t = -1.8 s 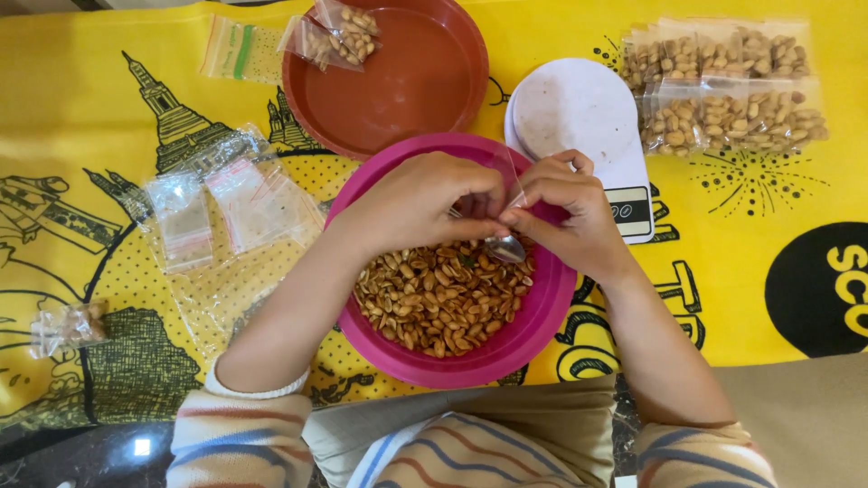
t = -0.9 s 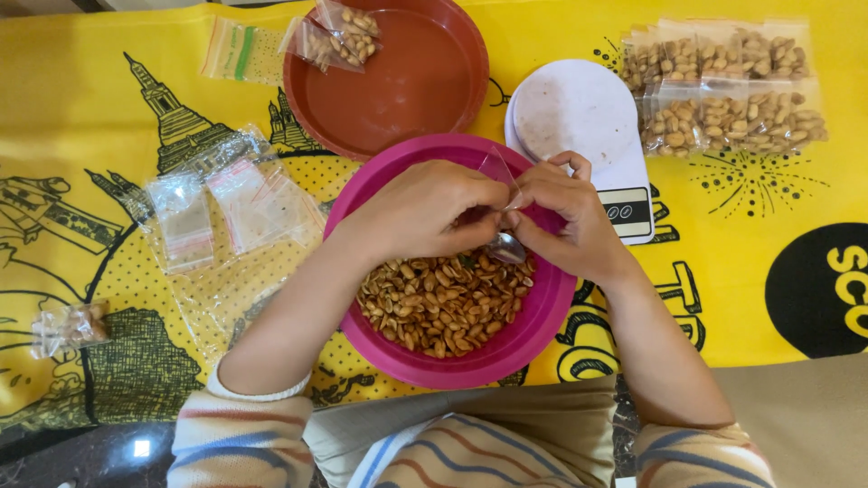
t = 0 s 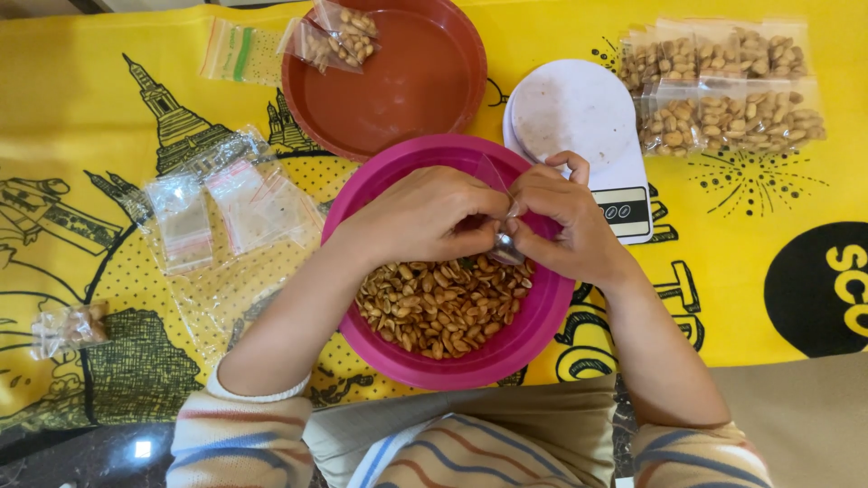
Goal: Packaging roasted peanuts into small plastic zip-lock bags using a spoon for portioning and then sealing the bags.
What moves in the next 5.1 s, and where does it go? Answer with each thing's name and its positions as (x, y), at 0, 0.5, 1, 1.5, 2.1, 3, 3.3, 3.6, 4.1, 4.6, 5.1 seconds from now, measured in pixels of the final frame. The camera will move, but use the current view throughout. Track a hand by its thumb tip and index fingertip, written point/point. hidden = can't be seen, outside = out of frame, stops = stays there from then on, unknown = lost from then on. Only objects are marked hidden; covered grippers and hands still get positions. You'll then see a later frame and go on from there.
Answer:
small clear zip-lock bag: (496, 183) (502, 183) (502, 185) (499, 193) (497, 191) (515, 169) (517, 169) (499, 196) (500, 199) (493, 200) (457, 136)
left hand: (495, 232)/(486, 237) (491, 226)/(483, 227) (498, 228)/(488, 226) (502, 200)/(516, 156) (500, 186)/(489, 183) (489, 149)/(487, 161) (497, 158)/(502, 117) (513, 226)/(534, 172) (511, 229)/(531, 177) (506, 216)/(519, 180) (487, 153)/(481, 104)
right hand: (503, 220)/(517, 228) (512, 213)/(516, 229) (511, 201)/(511, 201) (511, 198)/(510, 204) (521, 181)/(516, 185) (547, 165)/(535, 163) (551, 168)/(538, 162) (521, 189)/(517, 168) (514, 200)/(518, 170) (510, 198)/(515, 190) (513, 185)/(516, 187)

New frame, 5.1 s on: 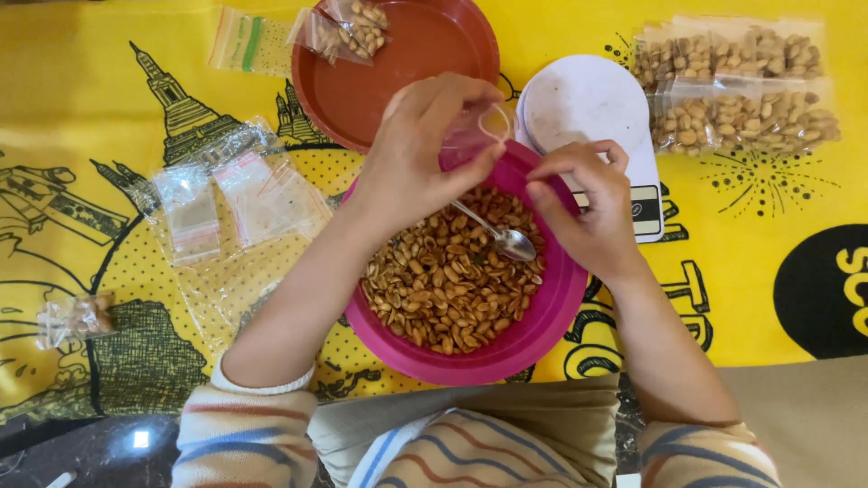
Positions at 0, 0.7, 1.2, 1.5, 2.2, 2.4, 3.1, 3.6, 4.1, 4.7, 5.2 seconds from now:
small clear zip-lock bag: (475, 130) (465, 119) (459, 114) (451, 93) (455, 97) (455, 97) (453, 97) (451, 99) (453, 101) (471, 161) (474, 172)
metal spoon: (495, 232) (454, 201) (465, 181) (495, 183) (480, 170) (478, 185) (475, 215) (455, 233) (463, 213) (557, 152) (566, 137)
left hand: (505, 148)/(500, 98) (490, 125)/(488, 87) (486, 121)/(482, 81) (468, 96)/(461, 49) (475, 101)/(466, 58) (476, 102)/(467, 57) (475, 101)/(467, 59) (473, 101)/(468, 61) (477, 103)/(469, 62) (493, 179)/(505, 151) (492, 200)/(505, 159)
right hand: (527, 181)/(530, 183) (476, 204)/(468, 197) (478, 199)/(469, 185) (493, 147)/(486, 129) (490, 149)/(479, 145) (484, 155)/(471, 149) (489, 182)/(471, 185) (459, 211)/(456, 223) (476, 174)/(470, 190) (618, 95)/(592, 123) (642, 91)/(610, 112)

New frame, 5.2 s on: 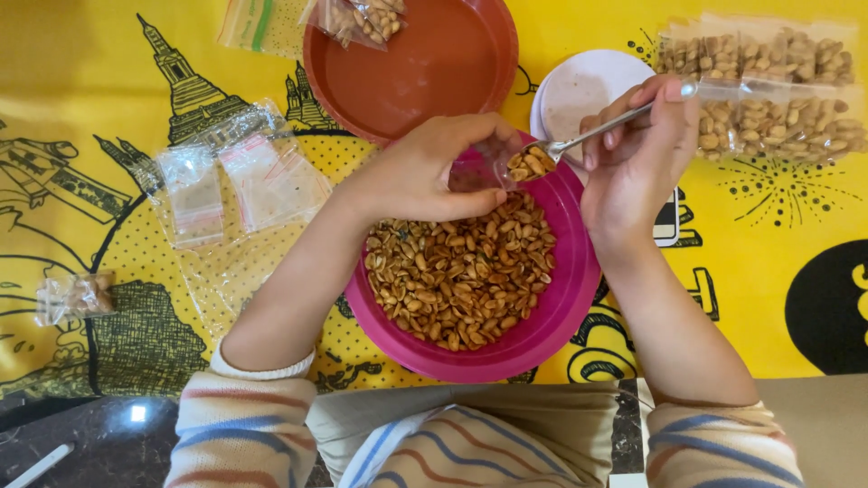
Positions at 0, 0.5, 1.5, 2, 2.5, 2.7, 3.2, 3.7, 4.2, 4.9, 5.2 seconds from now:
small clear zip-lock bag: (488, 165) (489, 169) (489, 161) (485, 143) (484, 126) (484, 126) (484, 126) (477, 109) (473, 107) (487, 126) (492, 150)
metal spoon: (591, 133) (584, 141) (592, 148) (609, 142) (504, 193) (499, 194) (488, 201) (487, 202) (481, 213) (549, 169) (595, 136)
left hand: (506, 196)/(521, 154) (509, 201)/(521, 157) (518, 196)/(522, 145) (512, 165)/(507, 127) (503, 149)/(509, 101) (504, 149)/(509, 102) (510, 152)/(509, 103) (497, 126)/(505, 86) (491, 112)/(507, 80) (512, 148)/(523, 92) (506, 173)/(528, 110)
right hand: (671, 88)/(635, 109) (647, 105)/(620, 123) (667, 149)/(630, 130) (691, 115)/(663, 119) (514, 161)/(503, 159) (506, 163)/(495, 161) (494, 169)/(488, 177) (490, 169)/(489, 182) (482, 184)/(483, 196) (590, 106)/(568, 133) (668, 85)/(630, 108)

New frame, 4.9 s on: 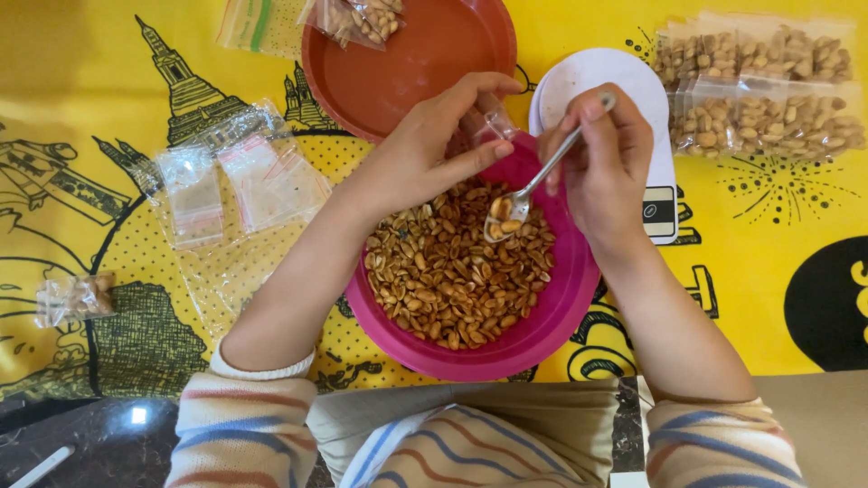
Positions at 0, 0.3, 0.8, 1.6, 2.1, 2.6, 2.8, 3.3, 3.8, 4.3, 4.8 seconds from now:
small clear zip-lock bag: (486, 125) (490, 148) (486, 153) (483, 132) (462, 95) stops
metal spoon: (548, 167) (594, 134) (593, 122) (607, 119) (555, 136) (458, 187) (442, 201) (466, 212) (480, 199) (479, 205) (479, 211)
left hand: (511, 146)/(521, 90) (505, 171)/(527, 108) (512, 183)/(528, 115) (514, 156)/(519, 90) (498, 101)/(487, 44) (495, 98)/(483, 38) (495, 99)/(484, 39) (497, 101)/(487, 43) stops
right hand: (588, 103)/(566, 131) (666, 83)/(629, 106) (664, 86)/(639, 101) (687, 129)/(658, 115) (607, 112)/(582, 114) (485, 180)/(471, 184) (479, 195)/(460, 199) (489, 175)/(473, 196) (502, 153)/(488, 176) (490, 169)/(480, 190) (490, 167)/(484, 187)

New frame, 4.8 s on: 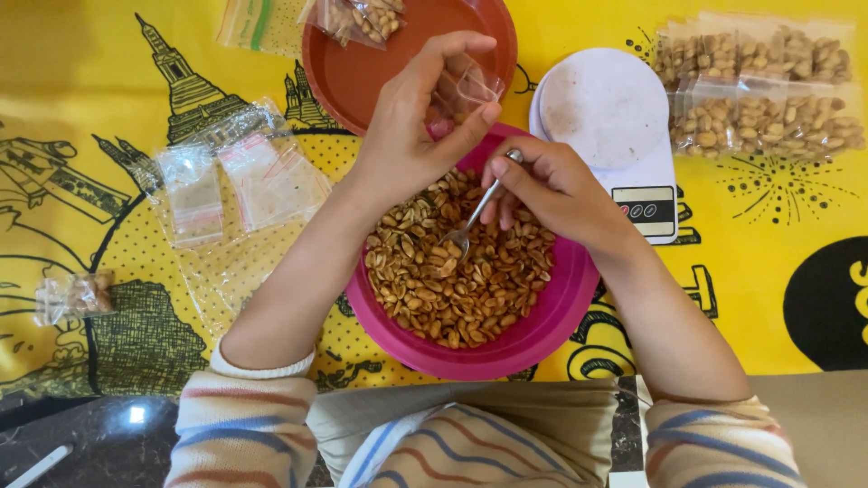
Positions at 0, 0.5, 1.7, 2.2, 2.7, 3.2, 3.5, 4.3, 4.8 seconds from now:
small clear zip-lock bag: (467, 92) (468, 97) (483, 157) (485, 158) (484, 160) (483, 148) (474, 128) (477, 119) (473, 109)
metal spoon: (479, 210) (495, 193) (594, 126) (589, 137) (575, 148) (589, 129) (606, 116) (504, 173) (500, 180)
left hand: (498, 102)/(492, 47) (502, 106)/(495, 50) (505, 184)/(528, 122) (506, 184)/(528, 125) (513, 191)/(528, 124) (512, 175)/(521, 105) (506, 147)/(514, 82) (509, 133)/(505, 62) (511, 126)/(497, 42)
right hand: (491, 166)/(484, 187) (515, 140)/(504, 171) (685, 87)/(639, 108) (669, 111)/(629, 125) (645, 129)/(606, 139) (676, 136)/(634, 125) (692, 105)/(653, 102) (501, 136)/(502, 143) (514, 143)/(505, 141)

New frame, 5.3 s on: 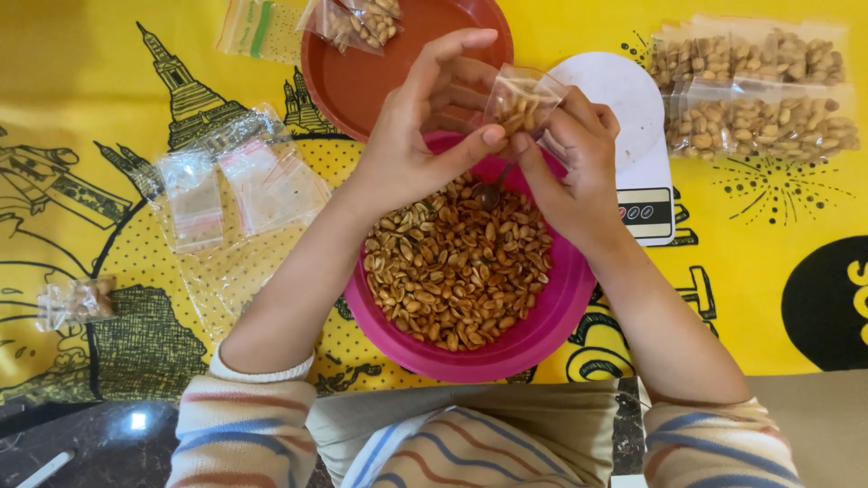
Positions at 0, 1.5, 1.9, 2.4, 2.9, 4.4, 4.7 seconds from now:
small clear zip-lock bag: (522, 103) (507, 122) (512, 123) (514, 125) (514, 124) (523, 97) (523, 89)
left hand: (504, 133)/(489, 39) (510, 147)/(514, 137) (515, 156)/(520, 103) (511, 159)/(513, 128) (510, 147)/(518, 130) (504, 138)/(503, 127) (503, 138)/(495, 139)
right hand: (516, 133)/(516, 140) (532, 125)/(521, 119) (547, 117)/(543, 116) (534, 126)/(535, 115) (540, 126)/(537, 118) (528, 126)/(527, 120) (512, 137)/(519, 137)

